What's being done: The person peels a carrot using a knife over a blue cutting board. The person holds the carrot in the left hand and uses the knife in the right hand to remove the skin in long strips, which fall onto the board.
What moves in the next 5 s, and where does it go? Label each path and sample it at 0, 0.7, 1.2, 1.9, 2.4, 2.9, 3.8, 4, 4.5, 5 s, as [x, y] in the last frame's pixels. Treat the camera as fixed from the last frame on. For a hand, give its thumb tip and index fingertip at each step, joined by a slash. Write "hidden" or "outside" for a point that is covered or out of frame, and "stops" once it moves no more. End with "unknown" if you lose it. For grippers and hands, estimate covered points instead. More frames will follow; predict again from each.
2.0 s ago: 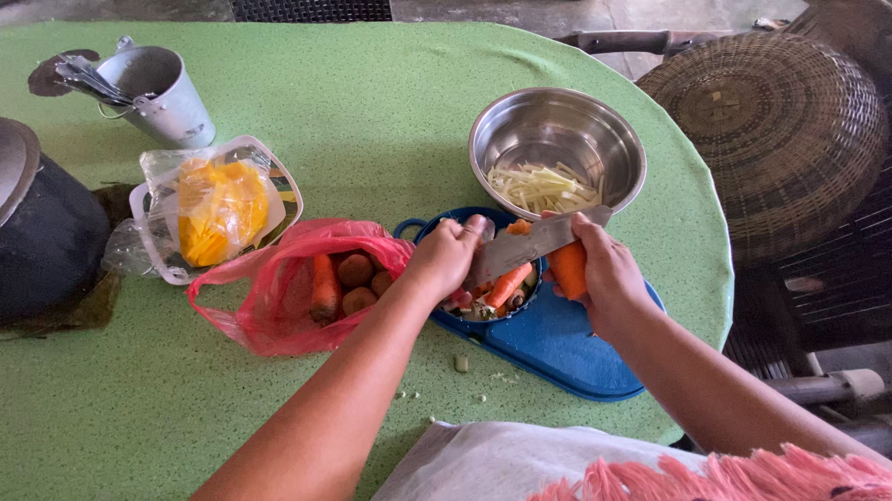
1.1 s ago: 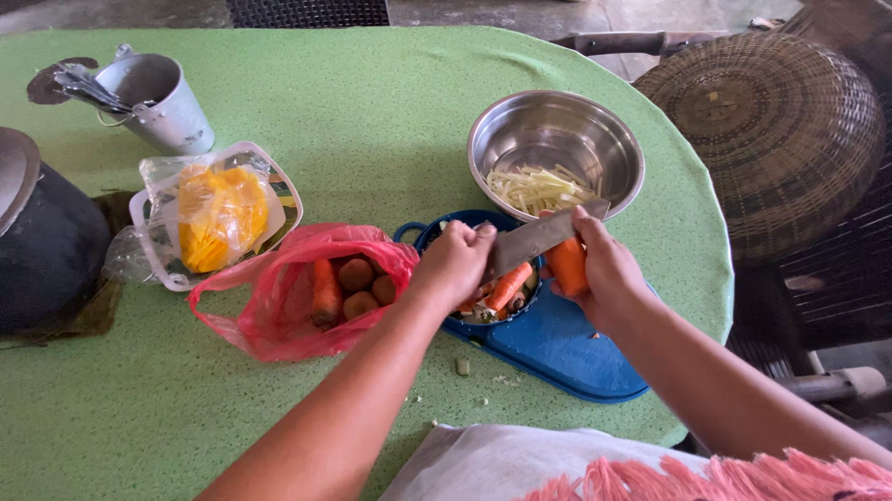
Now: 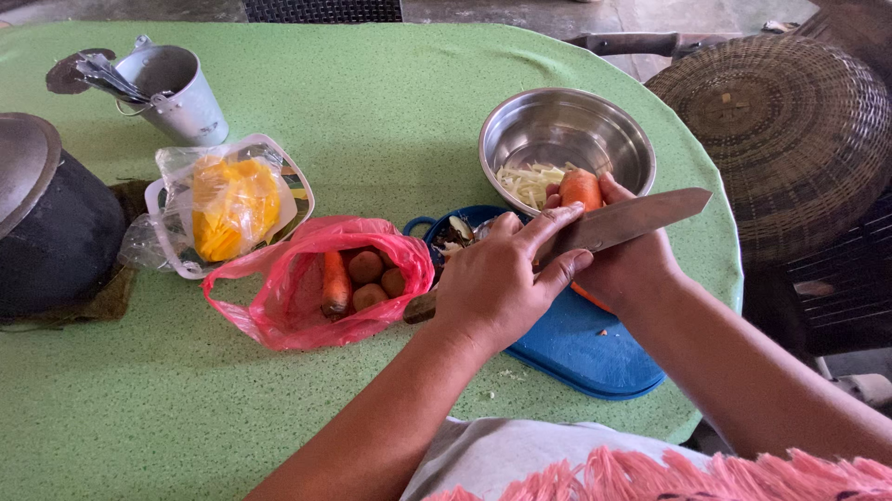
large kitchen knife: [578, 238] [572, 202] [567, 207] [568, 210] [573, 216] [566, 215] [571, 219] [562, 204] [569, 220] [574, 217]
thick carrot: [581, 202] [566, 189] [564, 190] [561, 212] [561, 196] [563, 222] [557, 197] [552, 219] [552, 197] [560, 192]
left hand: [588, 261]/[574, 205] [580, 221]/[556, 172] [562, 232]/[545, 184] [567, 232]/[551, 189] [566, 248]/[546, 195] [559, 239]/[538, 188] [565, 250]/[540, 186] [563, 224]/[538, 170] [562, 246]/[540, 170] [576, 245]/[548, 180]
right hand: [608, 176]/[562, 183] [587, 161]/[561, 159] [590, 164]/[557, 167] [582, 177]/[550, 174] [586, 171]/[552, 173] [581, 184]/[547, 180] [583, 174]/[546, 173] [565, 183]/[532, 175] [582, 170]/[541, 164] [593, 169]/[548, 161]

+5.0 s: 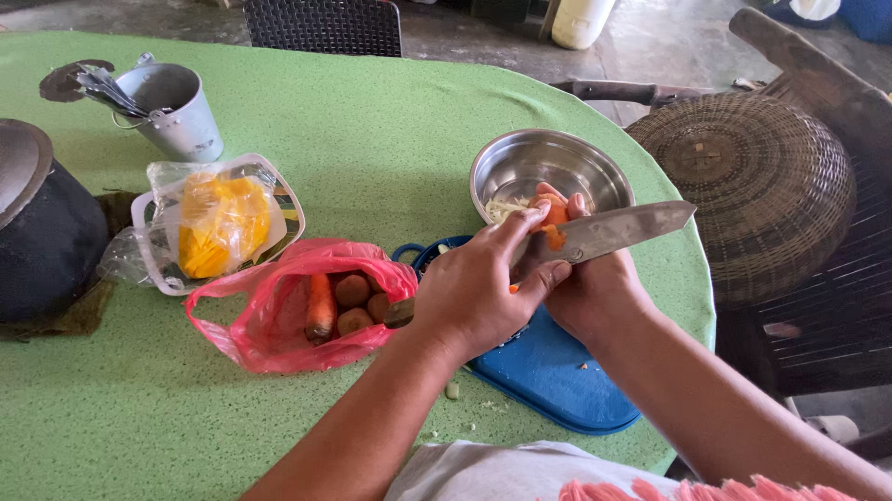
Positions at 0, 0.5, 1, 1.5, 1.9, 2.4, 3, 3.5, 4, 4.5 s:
large kitchen knife: [564, 242] [557, 243] [552, 239] [557, 236] [557, 228] [556, 221] [559, 221] [553, 217] [561, 220] [562, 222]
thick carrot: [551, 217] [543, 220] [540, 220] [540, 213] [540, 215] [538, 224] [539, 228] [541, 247] [540, 238] [540, 237]
left hand: [566, 269]/[541, 206] [563, 266]/[535, 215] [542, 273]/[500, 194] [557, 265]/[512, 190] [561, 260]/[516, 192] [558, 253]/[518, 197] [555, 253]/[520, 188] [559, 244]/[522, 200] [561, 245]/[529, 193] [559, 248]/[533, 189]
right hand: [583, 198]/[540, 187] [575, 203]/[538, 191] [573, 195]/[531, 187] [576, 196]/[536, 182] [575, 198]/[538, 183] [555, 205]/[529, 180] [568, 199]/[531, 196] [560, 208]/[536, 200] [566, 205]/[537, 207] [571, 199]/[541, 201]

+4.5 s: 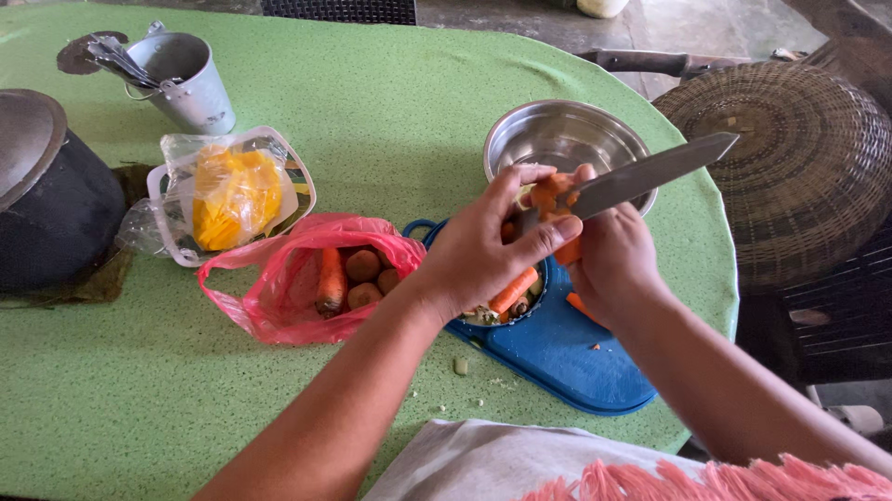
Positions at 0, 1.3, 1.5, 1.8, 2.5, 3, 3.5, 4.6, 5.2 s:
large kitchen knife: [585, 199] [538, 211] [539, 238] [537, 248] [536, 240] [577, 205] [600, 244] [598, 233] [598, 233]
thick carrot: [560, 217] [553, 259] [561, 275] [569, 283] [572, 270] [590, 229] [589, 206] [584, 198] [584, 194]
left hand: [582, 225]/[554, 165] [534, 229]/[497, 223] [527, 237]/[497, 239] [505, 223]/[489, 248] [541, 264]/[512, 243] [575, 245]/[544, 218] [605, 273]/[584, 203] [600, 258]/[580, 184] [592, 263]/[585, 191]
right hand: [594, 177]/[561, 180] [577, 209]/[545, 220] [568, 220]/[542, 233] [577, 236]/[552, 251] [583, 218]/[556, 233] [602, 185]/[575, 185] [620, 183]/[575, 185] [620, 159]/[567, 173] [622, 160]/[567, 170]

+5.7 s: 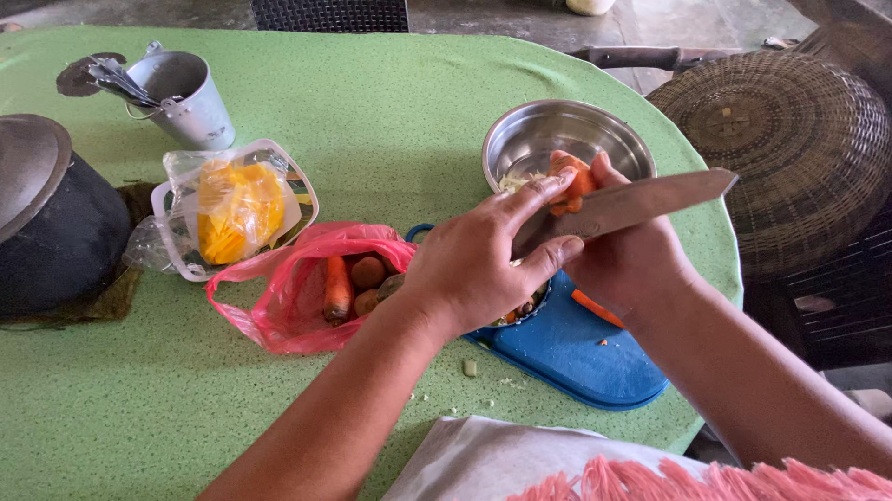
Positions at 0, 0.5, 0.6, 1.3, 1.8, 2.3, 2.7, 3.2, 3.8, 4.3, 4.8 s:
large kitchen knife: [585, 217] [583, 215] [580, 211] [566, 189] [585, 202] [584, 185] [586, 175] [582, 176] [582, 242] [584, 253] [590, 244]
thick carrot: [574, 189] [570, 191] [568, 191] [563, 223] [563, 186] [565, 195] [565, 208] [563, 216] [563, 227] [574, 222] [574, 212]
left hand: [585, 240]/[571, 160] [569, 246]/[553, 166] [571, 240]/[559, 165] [561, 220]/[542, 162] [578, 236]/[544, 152] [576, 219]/[548, 154] [566, 216]/[544, 147] [578, 210]/[549, 163] [571, 268]/[548, 216] [585, 281]/[573, 223] [588, 270]/[572, 195]
right hand: [605, 160]/[561, 161] [603, 163]/[558, 164] [599, 152]/[557, 155] [582, 176]/[544, 167] [601, 165]/[561, 167] [595, 169]/[566, 152] [589, 143]/[558, 143] [574, 173]/[541, 165] [587, 205]/[554, 209] [605, 200]/[559, 212] [606, 184]/[562, 190]

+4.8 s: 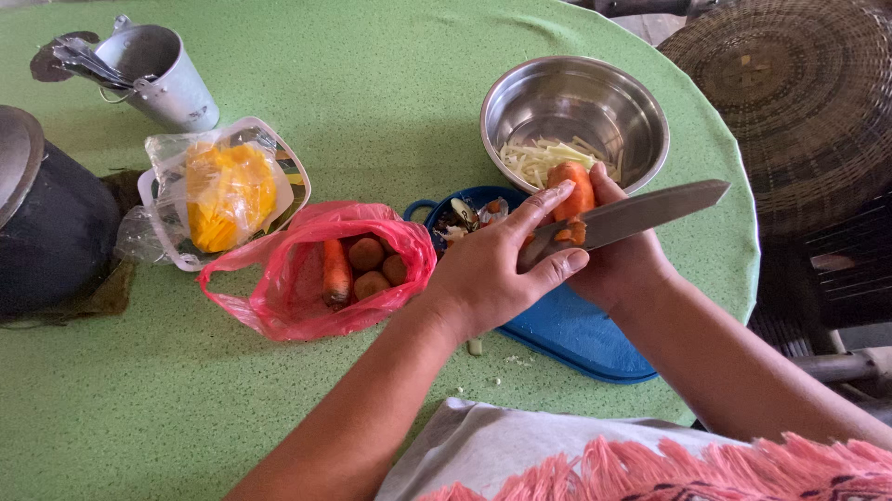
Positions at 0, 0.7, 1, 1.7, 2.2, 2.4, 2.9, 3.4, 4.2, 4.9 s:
large kitchen knife: [585, 230] [584, 226] [581, 213] [581, 213] [589, 192] [588, 185] [579, 197] [567, 170] [564, 166] [572, 173]
thick carrot: [570, 195] [563, 195] [560, 200] [556, 188] [563, 171] [561, 171] [549, 181] [550, 214] [548, 220] [552, 215]
left hand: [584, 258]/[566, 179] [574, 259]/[543, 166] [575, 241]/[549, 170] [569, 246]/[531, 157] [587, 225]/[534, 137] [585, 218]/[536, 139] [566, 231]/[527, 144] [565, 207]/[532, 163] [560, 201]/[531, 167] [565, 206]/[540, 159]
right hand: [603, 165]/[557, 173] [592, 163]/[542, 176] [590, 176]/[553, 184] [587, 160]/[537, 167] [602, 141]/[547, 149] [602, 141]/[547, 151] [584, 152]/[529, 160] [565, 176]/[530, 170] [565, 175]/[529, 169] [567, 172]/[534, 162]

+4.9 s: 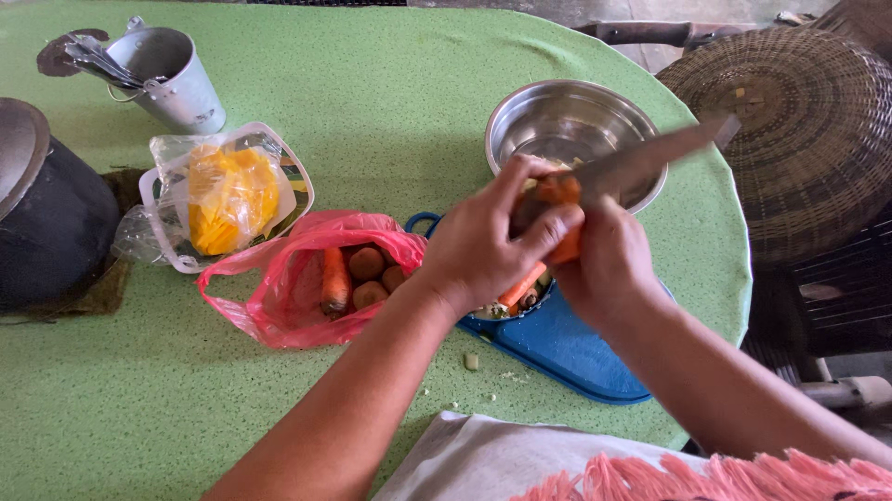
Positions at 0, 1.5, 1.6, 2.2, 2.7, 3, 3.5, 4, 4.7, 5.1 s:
large kitchen knife: [585, 185] [579, 237] [579, 237] [583, 227] [571, 203] [583, 230] [582, 231] [579, 234] [583, 229] [567, 201]
thick carrot: [562, 225] [573, 198] [573, 199] [575, 195] [573, 202] [575, 196] [569, 198] [565, 208] [563, 210] [555, 236]
left hand: [578, 216]/[553, 170] [578, 265]/[559, 195] [578, 264]/[561, 195] [582, 256]/[564, 204] [558, 221]/[558, 214] [581, 261]/[565, 197] [572, 261]/[560, 197] [567, 267]/[553, 190] [575, 259]/[551, 175] [555, 234]/[533, 186]
right hand: [578, 184]/[545, 173] [602, 166]/[558, 179] [603, 168]/[559, 180] [609, 167]/[560, 180] [598, 175]/[559, 177] [603, 159]/[556, 172] [594, 170]/[549, 181] [590, 176]/[550, 186] [594, 182]/[544, 186] [572, 193]/[530, 188]

